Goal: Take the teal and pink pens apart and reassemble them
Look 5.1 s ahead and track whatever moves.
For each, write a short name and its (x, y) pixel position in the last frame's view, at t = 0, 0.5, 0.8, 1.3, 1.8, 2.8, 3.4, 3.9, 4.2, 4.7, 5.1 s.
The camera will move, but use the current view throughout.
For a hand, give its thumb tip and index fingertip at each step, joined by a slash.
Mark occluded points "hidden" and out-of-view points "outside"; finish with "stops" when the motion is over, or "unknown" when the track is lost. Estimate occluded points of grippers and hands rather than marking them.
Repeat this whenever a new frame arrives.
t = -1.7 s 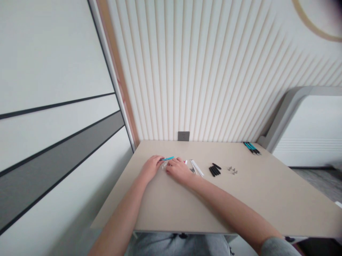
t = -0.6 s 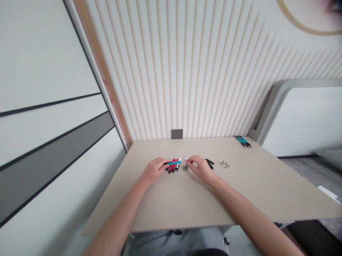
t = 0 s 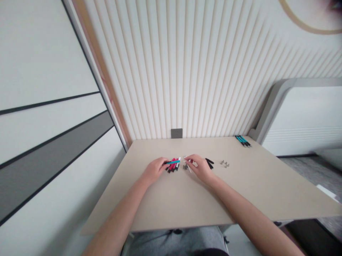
left hand: (169, 165)/(170, 163) (171, 169)/(172, 165) (170, 168)/(172, 164) (172, 172)/(175, 166) (172, 169)/(174, 169) (173, 169)/(175, 166) (171, 169)/(171, 166) stops
right hand: (187, 162)/(185, 161) (184, 164)/(183, 163) (184, 165)/(182, 164) (184, 166)/(184, 166) (184, 165)/(185, 169) (184, 169)/(180, 163) (188, 167)/(187, 167) (189, 168)/(189, 168) (190, 166)/(192, 169) (192, 163)/(193, 166) (192, 158)/(189, 156)

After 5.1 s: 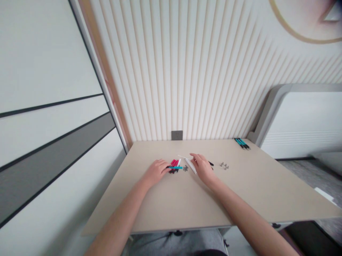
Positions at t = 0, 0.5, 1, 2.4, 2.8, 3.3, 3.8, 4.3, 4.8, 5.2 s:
teal pen barrel: (175, 168) (175, 166) (175, 167) (173, 165) (171, 164) stops
white ink refill: (187, 158) (194, 157) (191, 164) (183, 165) (180, 165) (180, 164) stops
left hand: (171, 170)/(172, 168) (171, 169)/(172, 166) (171, 170)/(173, 167) (169, 168)/(171, 166) (167, 166)/(169, 165) stops
right hand: (193, 160)/(190, 157) (189, 160)/(191, 159) (184, 167)/(185, 166) (187, 166)/(185, 168) (191, 163)/(186, 162) (189, 167)/(187, 168) (192, 161)/(191, 163) stops

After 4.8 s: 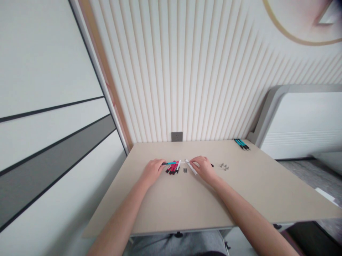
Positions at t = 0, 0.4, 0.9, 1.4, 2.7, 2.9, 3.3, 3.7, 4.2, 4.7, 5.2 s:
teal pen barrel: (169, 164) (170, 164) (172, 166) (171, 166) (172, 164) (172, 164) (172, 165) (174, 167) (177, 169) stops
black pen grip section: hidden hidden hidden hidden (195, 164) (195, 164) (195, 164) (191, 166) (190, 168) stops
left hand: (165, 166)/(167, 165) (165, 166)/(167, 165) (168, 168)/(169, 167) (168, 168)/(169, 166) (168, 166)/(169, 165) (168, 167)/(170, 165) (168, 167)/(170, 166) (170, 170)/(172, 168) stops
right hand: (191, 163)/(190, 165) (191, 164)/(190, 165) (188, 167)/(187, 168) (199, 159)/(197, 159) (196, 165)/(193, 165) (196, 166)/(192, 165) (196, 166)/(193, 165) (193, 168)/(190, 167) (190, 170)/(186, 169) (189, 168)/(187, 166) (189, 168)/(189, 173)

